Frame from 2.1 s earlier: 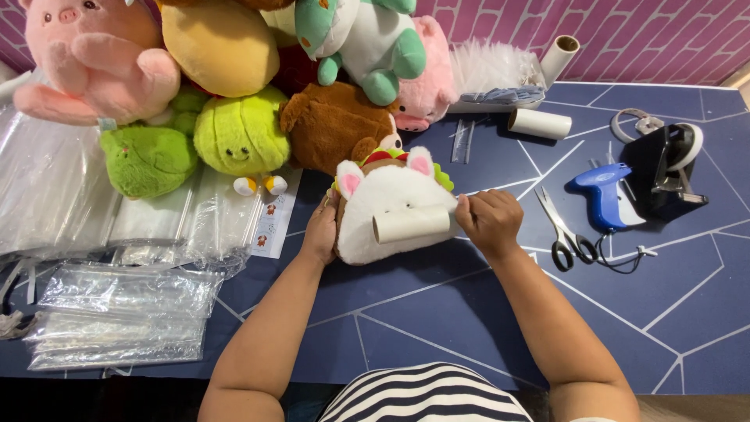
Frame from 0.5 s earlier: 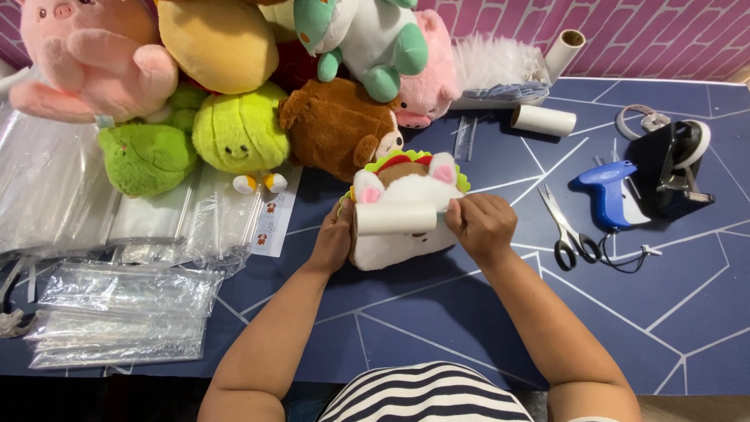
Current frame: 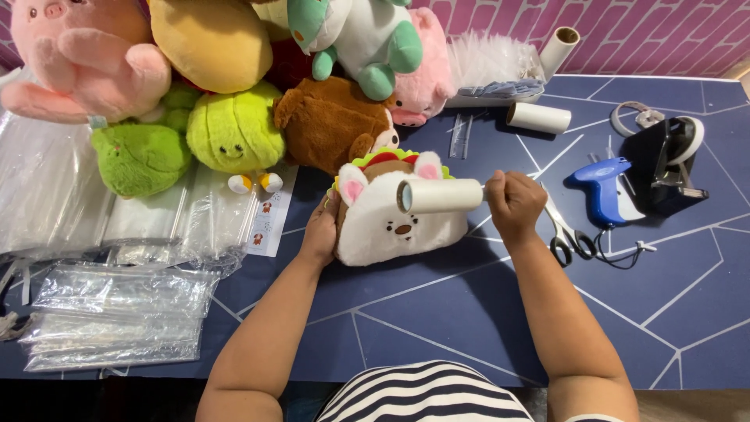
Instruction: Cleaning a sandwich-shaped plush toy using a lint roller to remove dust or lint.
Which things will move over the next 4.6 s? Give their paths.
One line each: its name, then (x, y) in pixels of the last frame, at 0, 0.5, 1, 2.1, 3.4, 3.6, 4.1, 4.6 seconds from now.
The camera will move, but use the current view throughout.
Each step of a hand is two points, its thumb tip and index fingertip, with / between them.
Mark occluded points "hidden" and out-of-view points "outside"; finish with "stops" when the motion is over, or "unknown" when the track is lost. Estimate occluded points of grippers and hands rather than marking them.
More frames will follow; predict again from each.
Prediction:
lint roller with blue handle: (444, 195) (434, 249) (447, 207) (409, 194) (381, 214) (373, 186) (378, 209) (403, 234)
right hand: (500, 171)/(492, 204) (464, 196)/(484, 219) (482, 177)/(487, 203) (466, 171)/(475, 205) (434, 162)/(454, 195) (433, 150)/(446, 182) (437, 186)/(450, 212) (459, 199)/(469, 229)

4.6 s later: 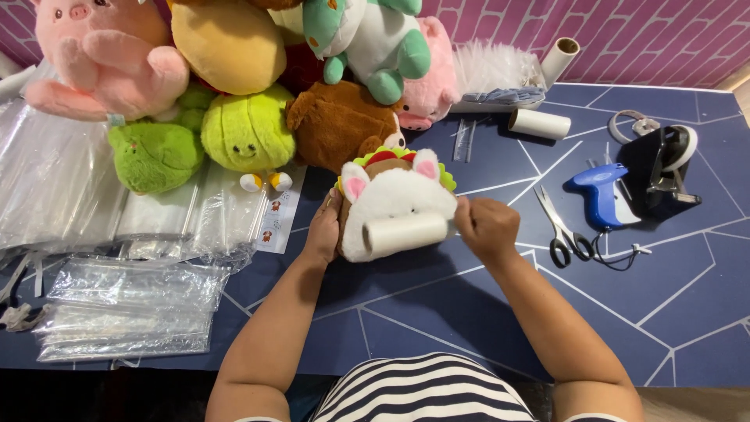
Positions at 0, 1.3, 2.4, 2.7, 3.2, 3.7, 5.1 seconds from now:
lint roller with blue handle: (409, 232) (433, 231) (440, 238) (428, 231) (434, 249) (426, 250) (405, 251)
right hand: (464, 199)/(472, 228) (472, 187)/(483, 214) (481, 191)/(487, 216) (474, 193)/(481, 213) (475, 205)/(482, 219) (465, 210)/(474, 222) (447, 212)/(454, 223)

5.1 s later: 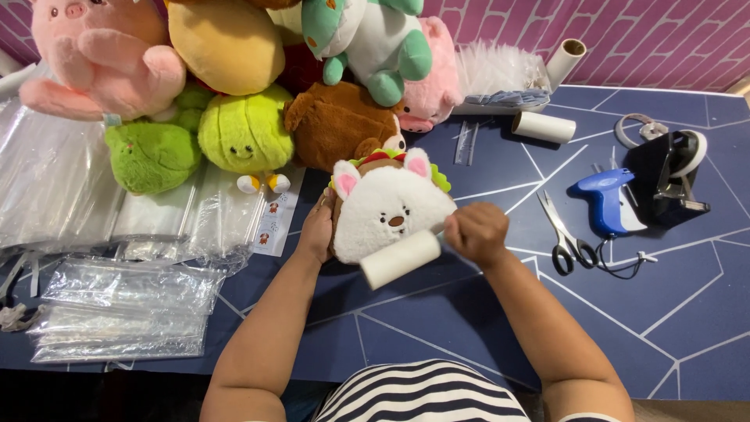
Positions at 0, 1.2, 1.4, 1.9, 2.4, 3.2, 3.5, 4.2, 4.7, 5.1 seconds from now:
lint roller with blue handle: (404, 258) (462, 228) (458, 217) (456, 209) (424, 237) (422, 235) (430, 228) (448, 178) (420, 229) (445, 186)
right hand: (447, 218)/(454, 229) (502, 181)/(494, 206) (494, 178)/(488, 201) (503, 177)/(489, 200) (472, 194)/(477, 215) (471, 198)/(477, 219) (485, 195)/(481, 220) (498, 171)/(487, 198) (475, 196)/(474, 214) (493, 177)/(479, 199)

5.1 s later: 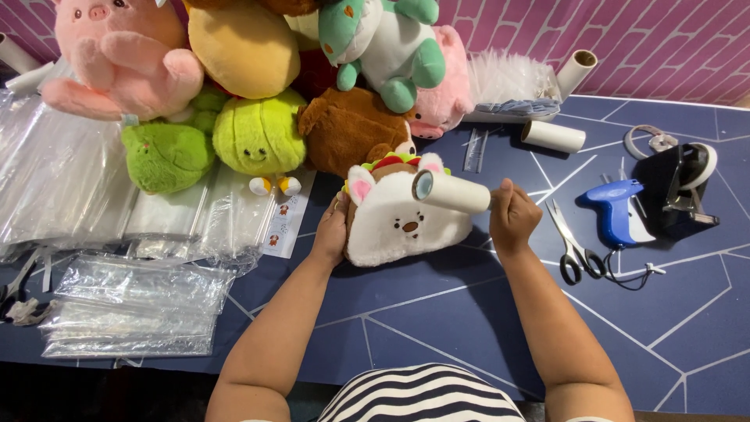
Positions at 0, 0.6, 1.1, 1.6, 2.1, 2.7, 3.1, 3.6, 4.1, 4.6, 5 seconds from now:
lint roller with blue handle: (455, 192) (426, 230) (433, 230) (431, 246) (426, 218) (419, 241) (434, 183) (423, 215) (420, 252) (391, 232) (391, 267)
right hand: (504, 185)/(489, 206) (478, 204)/(481, 222) (491, 204)/(485, 225) (482, 208)/(485, 227) (483, 196)/(480, 218) (472, 207)/(473, 223) (482, 182)/(480, 203) (477, 198)/(478, 220) (462, 212)/(471, 228) (443, 214)/(450, 231) (429, 234)/(442, 242)

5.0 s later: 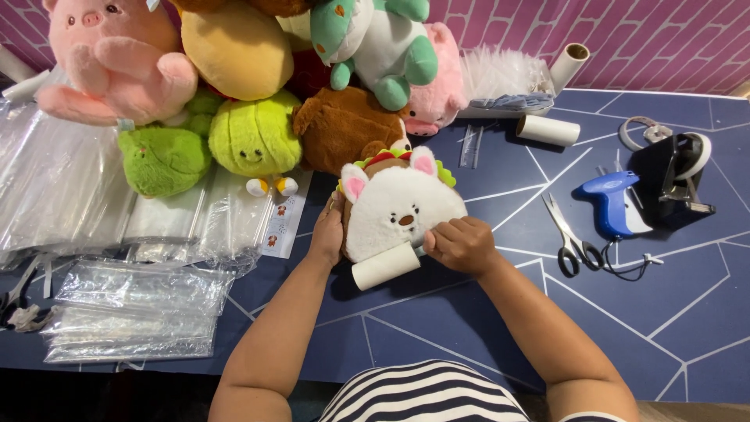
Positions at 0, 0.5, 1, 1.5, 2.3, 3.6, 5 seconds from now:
lint roller with blue handle: (389, 265) (436, 210) (452, 246) (448, 226) (456, 178) (396, 244) (370, 245)
right hand: (426, 231)/(438, 239) (488, 186)/(488, 214) (485, 195)/(491, 217) (482, 187)/(492, 213) (506, 171)/(491, 200) (430, 188)/(448, 206) (398, 184)/(417, 196)

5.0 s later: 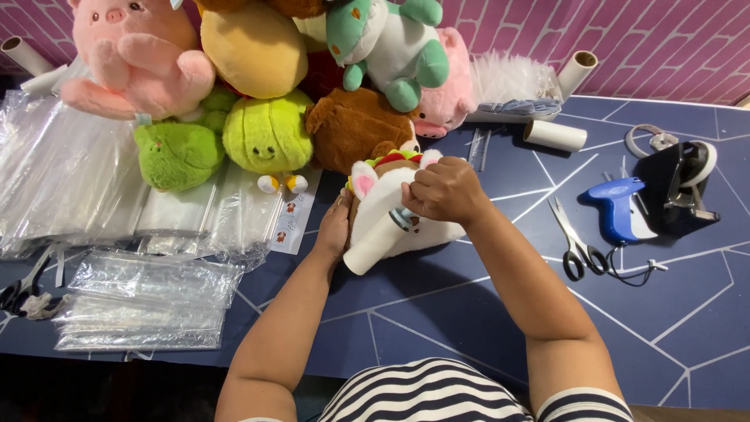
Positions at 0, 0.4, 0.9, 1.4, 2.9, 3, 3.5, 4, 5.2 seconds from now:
lint roller with blue handle: (379, 241) (385, 214) (401, 217) (416, 175) (437, 226) (437, 222) (473, 200) (460, 204) (413, 247)
right hand: (407, 182)/(426, 195) (445, 155)/(454, 182) (448, 163)/(462, 186) (479, 143)/(484, 178) (483, 218)/(485, 238) (485, 213)/(486, 235) (520, 203)/(508, 229) (505, 201)/(500, 220) (453, 224)/(463, 230)

